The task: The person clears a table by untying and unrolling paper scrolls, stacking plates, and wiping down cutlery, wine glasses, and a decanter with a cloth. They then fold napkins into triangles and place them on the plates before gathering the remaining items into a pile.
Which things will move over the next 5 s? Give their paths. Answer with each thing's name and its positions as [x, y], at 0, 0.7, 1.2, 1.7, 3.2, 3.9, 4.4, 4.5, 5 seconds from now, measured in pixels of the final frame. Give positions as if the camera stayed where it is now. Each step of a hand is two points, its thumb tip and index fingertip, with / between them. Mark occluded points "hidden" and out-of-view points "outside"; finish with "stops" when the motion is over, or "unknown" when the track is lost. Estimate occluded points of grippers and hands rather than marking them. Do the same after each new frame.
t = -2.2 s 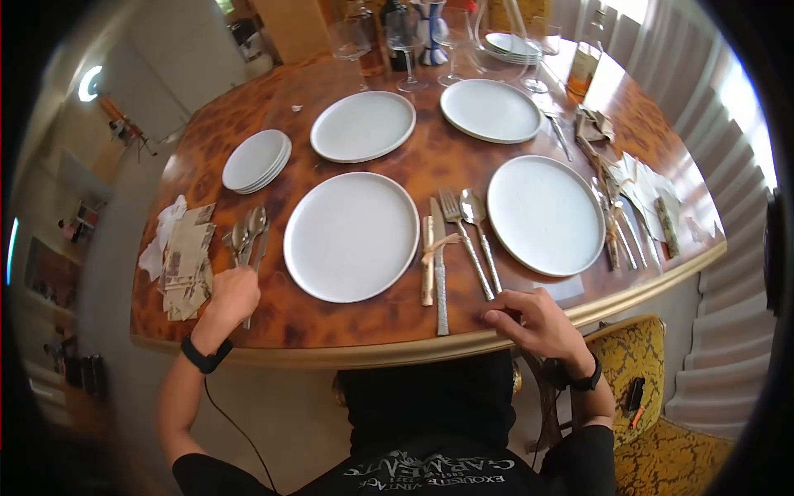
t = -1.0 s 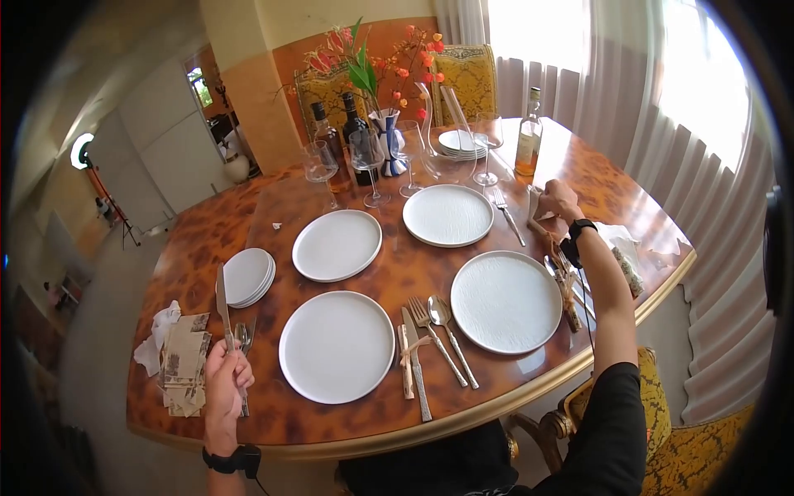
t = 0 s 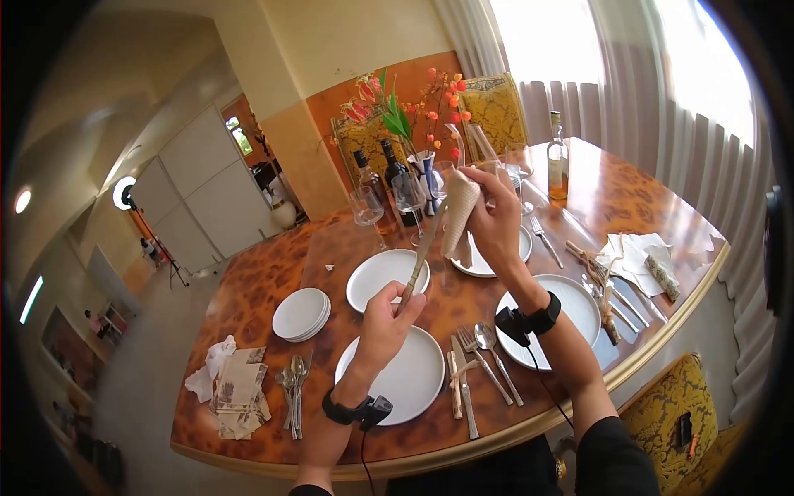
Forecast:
silver table knife: [418, 263] [397, 248] [386, 294] [375, 328] [448, 329] [644, 237] [625, 268] [622, 280] [616, 296]
beige cloth: [459, 208] [404, 296] [408, 325] [460, 346] [552, 415] [666, 347] [665, 327] [667, 332] [656, 348]
left hand: [421, 295]/[418, 301] [417, 316]/[416, 289] [392, 283]/[398, 267] [321, 279]/[349, 258] [401, 297]/[437, 302] [317, 315]/[337, 328] [305, 337]/[316, 341] [311, 337]/[322, 343] [322, 340]/[332, 347]
right hand: [468, 191]/[460, 176] [402, 291]/[395, 286] [415, 333]/[418, 316] [437, 361]/[426, 347] [531, 360]/[523, 392] [668, 290]/[652, 286] [657, 291]/[645, 294] [657, 305]/[649, 305] [651, 320]/[641, 325]

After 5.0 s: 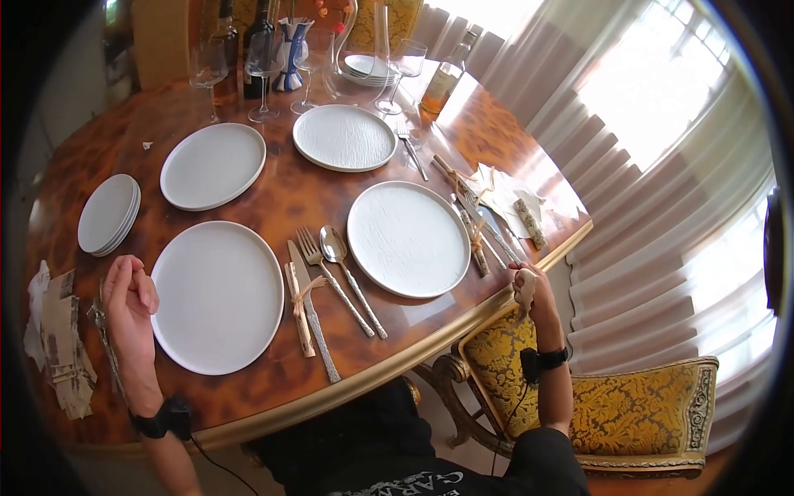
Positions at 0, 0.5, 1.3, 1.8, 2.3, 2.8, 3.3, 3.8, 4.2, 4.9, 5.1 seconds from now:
silver table knife: [489, 228] [505, 221] [498, 230] [496, 230] [497, 235] [492, 233] [478, 224] stops
beige cloth: [524, 291] [537, 286] [532, 282] [532, 289] [521, 294] [521, 296] [478, 299] [490, 290] [483, 288] [496, 278] [490, 271]
right hand: [524, 262]/[510, 264] [537, 257]/[525, 258] [533, 261]/[524, 259] [534, 259]/[527, 257] [529, 263]/[524, 261] [527, 261]/[518, 264] [459, 264]/[457, 284] [479, 253]/[481, 260] [472, 254]/[480, 255] [486, 247]/[491, 247] [477, 241]/[483, 242]

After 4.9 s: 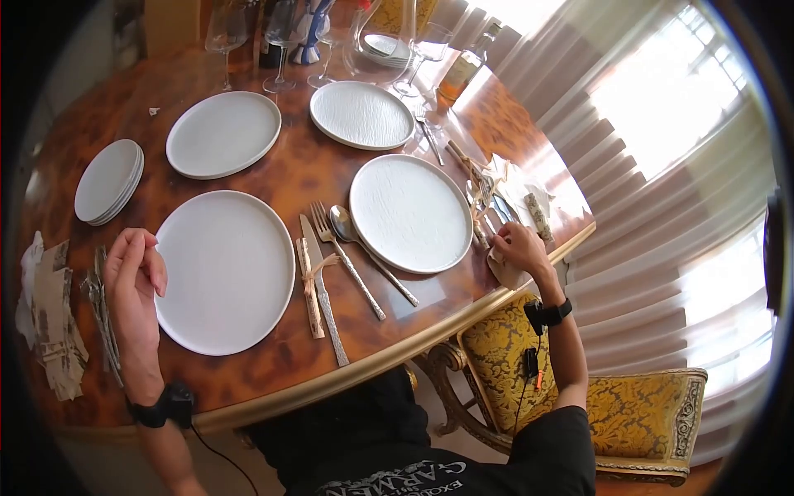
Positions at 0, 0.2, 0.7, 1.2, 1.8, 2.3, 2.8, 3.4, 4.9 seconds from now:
beige cloth: [505, 269] [500, 262] [521, 249] [508, 253] [520, 256] [516, 257] [516, 187] [463, 147] [298, 162]
dark paper scroll tied with raffia: [462, 160] [462, 160] [462, 160] [462, 160] [462, 160] [462, 160] [462, 160] [446, 114] [445, 127]
left hand: [135, 232]/[150, 243] [131, 230]/[147, 242] [133, 232]/[149, 243] [135, 232]/[149, 244] [135, 233]/[148, 244] [134, 233]/[147, 242] [133, 233]/[146, 245] [130, 236]/[147, 252] [156, 270]/[145, 251]
right hand: [498, 237]/[503, 237] [490, 231]/[495, 232] [505, 219]/[512, 220] [491, 216]/[496, 217] [507, 226]/[512, 228] [501, 221]/[505, 226] [498, 150]/[508, 162] [450, 123]/[462, 120] [282, 136]/[284, 135]

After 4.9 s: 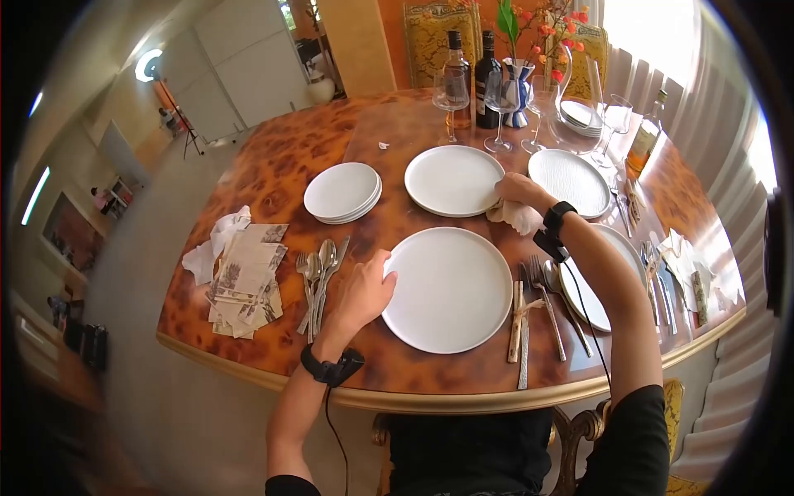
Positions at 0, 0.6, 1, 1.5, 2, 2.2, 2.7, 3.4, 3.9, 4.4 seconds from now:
beige cloth: [516, 217] [499, 213] [494, 215] [518, 200] [614, 218] [614, 218] [602, 218] [581, 402] [540, 393] [538, 390]
smooth white dinner plate: [445, 289] [445, 290] [443, 290] [429, 290] [429, 290] [429, 290] [429, 290] [429, 290] [425, 288] [401, 285]
stack of smooth white plates: [454, 180] [435, 180] stops
stack of textured white plates: [569, 182] [569, 182] [569, 182] [569, 182] [568, 182] [568, 182] [552, 180] stops
left hand: [394, 272]/[385, 256] [385, 274]/[385, 268] [382, 273]/[383, 268] [366, 272]/[360, 264] [371, 233]/[383, 237] [368, 229]/[380, 233] [425, 238]/[428, 243] [509, 338]/[521, 321] [475, 331]/[491, 314] [439, 328]/[430, 323]
right hand: [504, 192]/[505, 192] [488, 189]/[487, 187] [479, 185]/[480, 185] [502, 168]/[506, 170] [606, 205]/[610, 200] [601, 212]/[608, 207] [592, 199]/[597, 198] [579, 367]/[581, 366] [525, 350]/[543, 350] [525, 345]/[539, 347]

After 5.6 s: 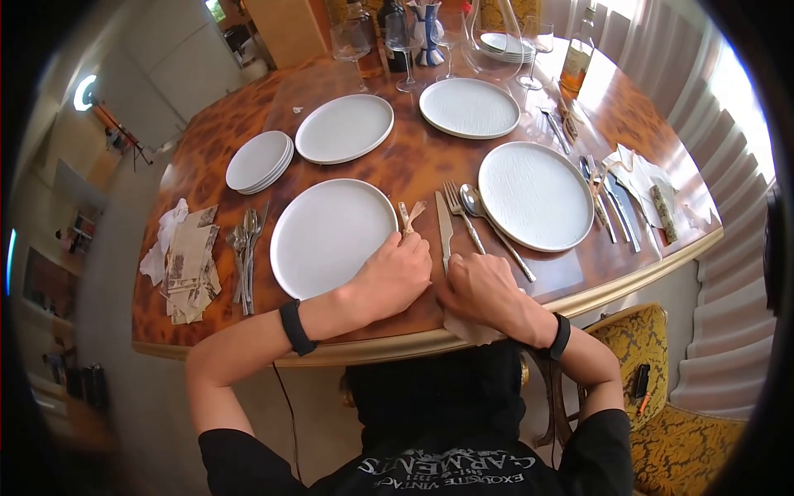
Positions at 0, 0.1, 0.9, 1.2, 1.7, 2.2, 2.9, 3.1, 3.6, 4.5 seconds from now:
beige cloth: [469, 327] [463, 322] [468, 329] [459, 321] [560, 299] [489, 297] [527, 310] [537, 314] [507, 309] [585, 306]
light paper scroll tied with raffia: [408, 236] [410, 234] [424, 254] [424, 254] [424, 254] [424, 254] [424, 254] [423, 237] [417, 235] hidden
silver table knife: [445, 248] [443, 247] [450, 257] [429, 245] [441, 253] [441, 253] [441, 253] [441, 253] [435, 228] hidden
silver fork: [470, 227] [470, 227] [470, 227] [470, 227] [480, 237] [446, 220] [450, 226] [463, 232] stops
silver spoon: [496, 232] [496, 232] [496, 232] [496, 232] [496, 232] [477, 226] [461, 212] stops
left hand: [419, 279]/[413, 265] [417, 278]/[410, 265] [442, 244]/[440, 242] [419, 230]/[419, 228] [467, 237]/[469, 232] [445, 237]/[440, 234] [436, 238]/[438, 232] [423, 266]/[420, 251] [410, 279]/[415, 267] [510, 253]/[531, 222]
right hand: [447, 280]/[464, 280] [442, 275]/[460, 275] [455, 285]/[472, 282] [444, 279]/[458, 270] [561, 294]/[559, 285] [484, 265]/[499, 267] [477, 260]/[493, 263] [463, 295]/[484, 297] [447, 298]/[453, 293] [586, 244]/[587, 242]

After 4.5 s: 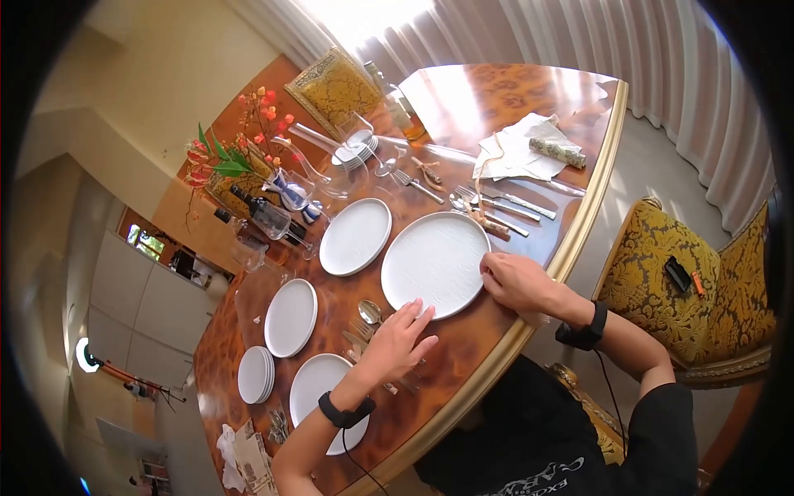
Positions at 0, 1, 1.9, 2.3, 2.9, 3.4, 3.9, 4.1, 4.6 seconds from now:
beige cloth: [531, 315] [530, 333] [545, 240] [448, 262] [267, 296] [266, 409] [274, 421] stops
textured white dinner plate: [435, 264] [429, 281] stops
thick printed paper roll: [557, 153] [557, 153] [557, 153] [557, 153] [552, 149] [557, 147] [542, 122] [416, 177] [263, 314]
left hand: [431, 337]/[429, 304] [307, 329]/[315, 332] [511, 262]/[501, 232] [487, 252]/[469, 207] [267, 298]/[267, 286] [266, 413]/[264, 401] [260, 401]/[239, 380] [263, 356]/[240, 324] [241, 329]/[242, 321]
right hand: [489, 274]/[492, 268] [481, 305]/[467, 287] [500, 211]/[504, 188] [494, 191]/[498, 178] [547, 156]/[548, 138] [567, 160]/[574, 151] [552, 142]/[563, 144] [428, 188]/[433, 197] [254, 318]/[261, 308]

